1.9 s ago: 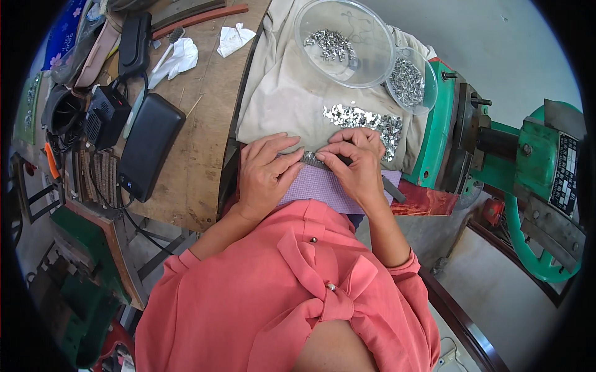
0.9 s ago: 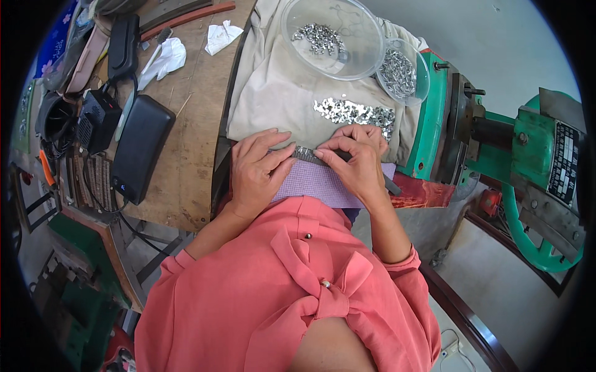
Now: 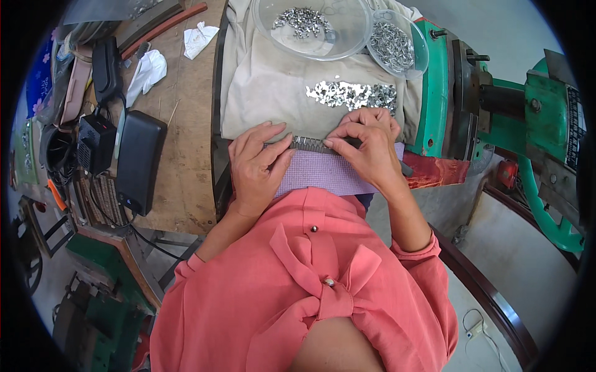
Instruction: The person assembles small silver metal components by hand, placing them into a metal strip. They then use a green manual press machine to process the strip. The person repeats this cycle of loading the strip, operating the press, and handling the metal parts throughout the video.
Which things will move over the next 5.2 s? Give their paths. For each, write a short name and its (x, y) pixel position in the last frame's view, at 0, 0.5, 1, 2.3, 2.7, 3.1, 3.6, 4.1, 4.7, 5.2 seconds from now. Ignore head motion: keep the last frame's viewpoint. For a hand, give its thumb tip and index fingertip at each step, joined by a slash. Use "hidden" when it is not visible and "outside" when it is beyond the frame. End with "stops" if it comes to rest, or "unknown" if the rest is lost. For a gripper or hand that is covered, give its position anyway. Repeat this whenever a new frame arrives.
slotted dark metal strip: (314, 145) (314, 145) (302, 142) (301, 145) (301, 145) (301, 145) (299, 145) (301, 145) (306, 143) (308, 144)
right hand: (330, 146)/(334, 137) (333, 147)/(334, 138) (308, 143)/(310, 134) (303, 143)/(306, 133) (303, 141)/(305, 132) (301, 140)/(304, 132) (297, 141)/(304, 131) (301, 141)/(308, 131) (313, 143)/(321, 134) (317, 144)/(324, 133)

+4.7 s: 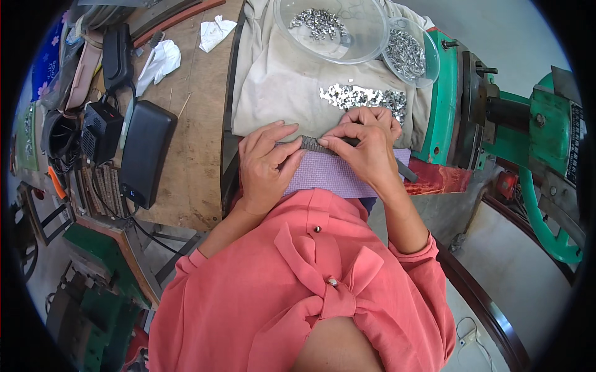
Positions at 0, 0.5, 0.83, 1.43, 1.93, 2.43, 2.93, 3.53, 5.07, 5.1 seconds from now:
slotted dark metal strip: (315, 144) (316, 145) (318, 145) (319, 145) (321, 145) (320, 146) (324, 147) (333, 142) hidden hidden
right hand: (322, 144)/(330, 136) (326, 145)/(334, 135) (332, 147)/(340, 138) (339, 148)/(345, 139) (346, 150)/(352, 142) (347, 150)/(354, 142) (354, 150)/(360, 143) (360, 148)/(365, 142) (254, 148)/(267, 132) (251, 152)/(264, 135)

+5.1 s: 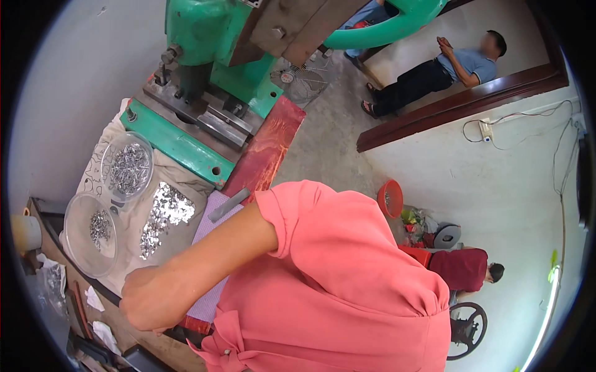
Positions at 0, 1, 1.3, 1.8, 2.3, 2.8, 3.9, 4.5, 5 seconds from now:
flat gray metal cover bar: (229, 206) (229, 206) (229, 206) (229, 206) (234, 194) (228, 200) (189, 267) (194, 261) (196, 266)
left hand: (210, 297)/(206, 285) (246, 329)/(240, 315) (255, 361)/(254, 346) (188, 306)/(168, 296) (183, 290)/(170, 286) (180, 287)/(176, 291) (181, 283)/(179, 289) (194, 287)/(179, 282) (193, 291)/(182, 287)
right hand: (161, 330)/(154, 316) outside (255, 302)/(236, 297) (226, 228)/(218, 224) (246, 200)/(236, 187) (238, 208)/(231, 194) (202, 258)/(188, 254) (210, 251)/(200, 240) (213, 255)/(205, 246)

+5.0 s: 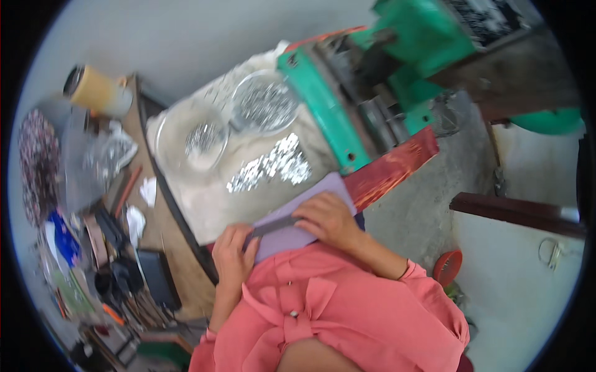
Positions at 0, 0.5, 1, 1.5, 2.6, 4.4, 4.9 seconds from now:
slotted dark metal strip: (274, 227) (377, 153) (398, 156) (393, 151) (382, 130) (365, 97) (367, 93)
flat gray metal cover bar: (276, 224) (380, 152) (399, 158) (393, 152) (385, 133) (367, 98) (369, 94)
green press handwheel: (545, 107) (545, 107) (545, 107) (545, 107) (545, 107) hidden (562, 135)
steel sliding die block: (359, 96) (359, 96) (359, 96) (359, 96) (359, 96) (372, 96) (374, 93)
left hand: (255, 241)/(250, 232) (342, 146)/(348, 132) (365, 134)/(378, 125) (372, 147)/(391, 134) (371, 152)/(389, 136) (367, 116)/(343, 69) (366, 115)/(344, 67)
right hand: (299, 225)/(298, 214) (394, 169)/(404, 160) (396, 177)/(407, 168) (381, 158)/(391, 149) (393, 111)/(388, 113) unknown

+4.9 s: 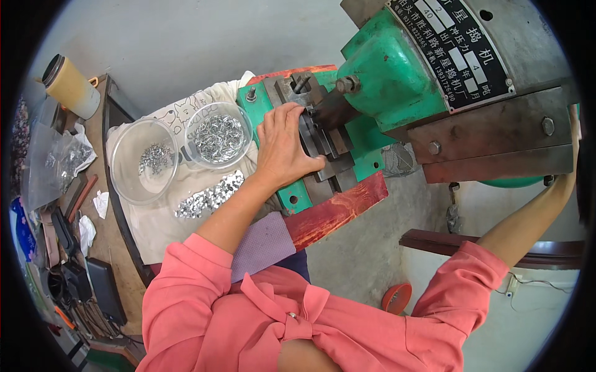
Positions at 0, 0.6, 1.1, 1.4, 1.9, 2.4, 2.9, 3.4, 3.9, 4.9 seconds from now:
slotted dark metal strip: (319, 136) (320, 138) (317, 138) (320, 137) (322, 161) (322, 160) (322, 160) (322, 160) (324, 161) (324, 218)
flat gray metal cover bar: (320, 137) (322, 140) (318, 140) (322, 139) (323, 162) (323, 161) (323, 161) (323, 161) (327, 164) (324, 215)
green press handwheel: (521, 179) (514, 180) (508, 179) (503, 180) (514, 179) (535, 158) (489, 134) stops
steel sliding die block: (325, 137) (326, 140) (324, 140) (326, 139) (327, 160) (325, 160) (321, 148) stops
left hand: (315, 157)/(300, 107) (318, 158)/(301, 106) (315, 157)/(298, 106) (316, 156)/(300, 104) (315, 187)/(302, 136) (313, 193)/(297, 140) (293, 180)/(291, 179) (285, 169)/(289, 132) (294, 160)/(302, 126) (248, 308)/(265, 297)
right hand: (567, 115)/(568, 108) (550, 157)/(547, 151) (554, 151)/(548, 145) (543, 160)/(537, 152) (550, 154)/(547, 147) (484, 165)/(490, 169) (342, 143)/(340, 158) (348, 159)/(348, 163) (330, 194)/(342, 192) (336, 234)/(333, 226)

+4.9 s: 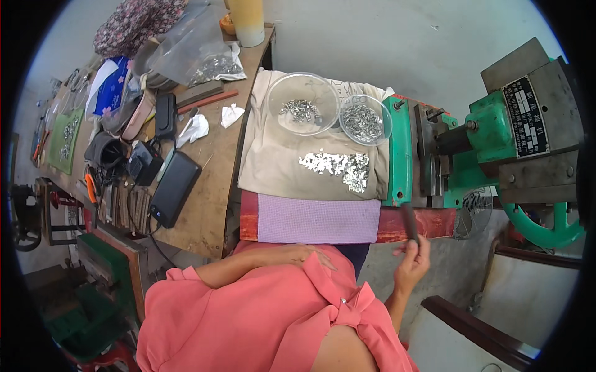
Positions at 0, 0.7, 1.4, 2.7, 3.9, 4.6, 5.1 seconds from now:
slotted dark metal strip: (410, 224) (334, 250) (325, 213) (318, 206) (320, 207) (312, 235) (311, 195)
flat gray metal cover bar: (410, 222) (333, 248) (325, 208) (319, 203) hidden (374, 220) hidden
left hand: (314, 269)/(330, 269) (319, 245)/(328, 235) (311, 210)/(314, 206) (310, 199)/(313, 196) (293, 188)/(305, 198) (306, 225)/(318, 229) (292, 193)/(308, 194)
right hand: (412, 242)/(411, 235) (347, 259)/(347, 254) (336, 216)/(341, 206) (324, 214)/(327, 202) (348, 226)/(354, 208) (334, 236)/(321, 221) (338, 205)/(329, 191)

